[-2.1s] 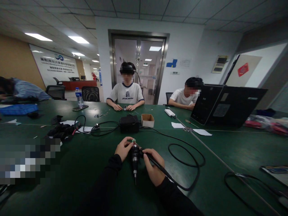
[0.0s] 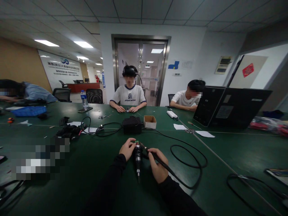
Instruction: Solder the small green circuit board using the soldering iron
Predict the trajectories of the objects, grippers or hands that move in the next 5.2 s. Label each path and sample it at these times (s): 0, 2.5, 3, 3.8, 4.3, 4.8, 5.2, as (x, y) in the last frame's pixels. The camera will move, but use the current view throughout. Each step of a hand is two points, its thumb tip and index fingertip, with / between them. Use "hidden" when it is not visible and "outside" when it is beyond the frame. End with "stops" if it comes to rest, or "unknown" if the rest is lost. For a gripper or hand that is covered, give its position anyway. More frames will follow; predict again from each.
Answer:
black electric screwdriver: (138, 159) (72, 187) (130, 165) (139, 161) stops
left hand: (135, 143)/(136, 141) (79, 183)/(81, 166) (136, 163)/(129, 150) (136, 139)/(137, 142) (135, 143)/(137, 143) (136, 145)/(137, 141) (136, 144)/(137, 140)

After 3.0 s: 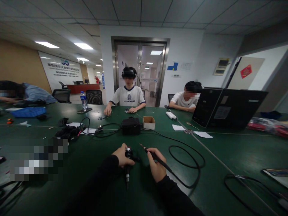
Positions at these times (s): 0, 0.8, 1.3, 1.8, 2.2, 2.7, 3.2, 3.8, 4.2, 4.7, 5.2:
black electric screwdriver: (128, 165) (137, 161) stops
left hand: (134, 163)/(128, 150) (134, 140)/(136, 143) (134, 144)/(136, 143) (135, 145)/(136, 141) stops

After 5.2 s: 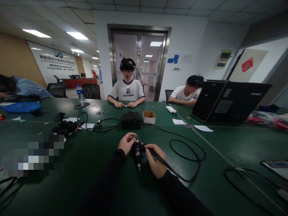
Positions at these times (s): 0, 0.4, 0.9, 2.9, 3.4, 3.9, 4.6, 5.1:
black electric screwdriver: (138, 155) (138, 155) (138, 155) hidden hidden (108, 167) (132, 154) (132, 154)

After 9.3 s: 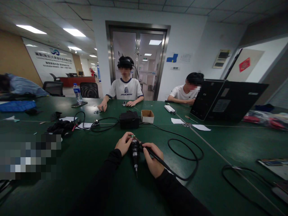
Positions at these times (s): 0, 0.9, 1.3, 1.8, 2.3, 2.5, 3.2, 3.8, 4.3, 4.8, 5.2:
black electric screwdriver: (135, 155) (135, 155) (135, 155) (135, 155) (135, 155) (135, 155) (135, 155) (135, 157) (73, 172) (40, 179) (33, 182)
left hand: (132, 138)/(133, 136) (131, 139)/(133, 136) (132, 138)/(133, 136) (132, 139)/(133, 135) (132, 138)/(133, 136) (132, 138)/(133, 136) (131, 138)/(133, 138) (139, 156)/(134, 144) (81, 166)/(83, 152) (50, 170)/(52, 161) (50, 171)/(49, 163)
right hand: (145, 149)/(142, 147) (146, 148)/(143, 148) (146, 149)/(143, 149) (146, 149)/(143, 148) (146, 149)/(143, 148) (146, 149)/(143, 148) (149, 146)/(147, 145) stops

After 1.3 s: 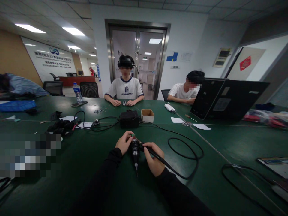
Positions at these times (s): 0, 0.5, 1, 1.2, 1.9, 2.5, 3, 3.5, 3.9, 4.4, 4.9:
black electric screwdriver: (135, 154) (135, 154) (135, 154) (135, 154) (135, 154) (135, 156) (74, 171) (41, 177) (34, 181) (63, 175) (128, 158)
left hand: (132, 138)/(133, 135) (132, 138)/(133, 134) (132, 137)/(133, 135) (132, 137)/(133, 135) (131, 137)/(133, 137) (139, 155)/(134, 143) (82, 165)/(83, 151) (50, 168)/(53, 160) (51, 170)/(49, 162) (72, 169)/(74, 155) (133, 156)/(129, 143)
right hand: (146, 148)/(143, 148) (146, 148)/(143, 147) (146, 147)/(143, 147) (146, 148)/(143, 147) (149, 145)/(147, 144) stops

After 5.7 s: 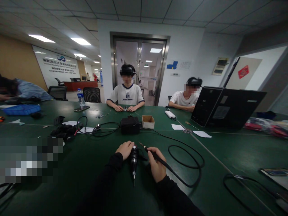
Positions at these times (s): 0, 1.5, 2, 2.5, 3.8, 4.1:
black corded soldering iron: (153, 154) (149, 158) stops
right hand: (149, 152)/(148, 151) (145, 156)/(142, 154) stops

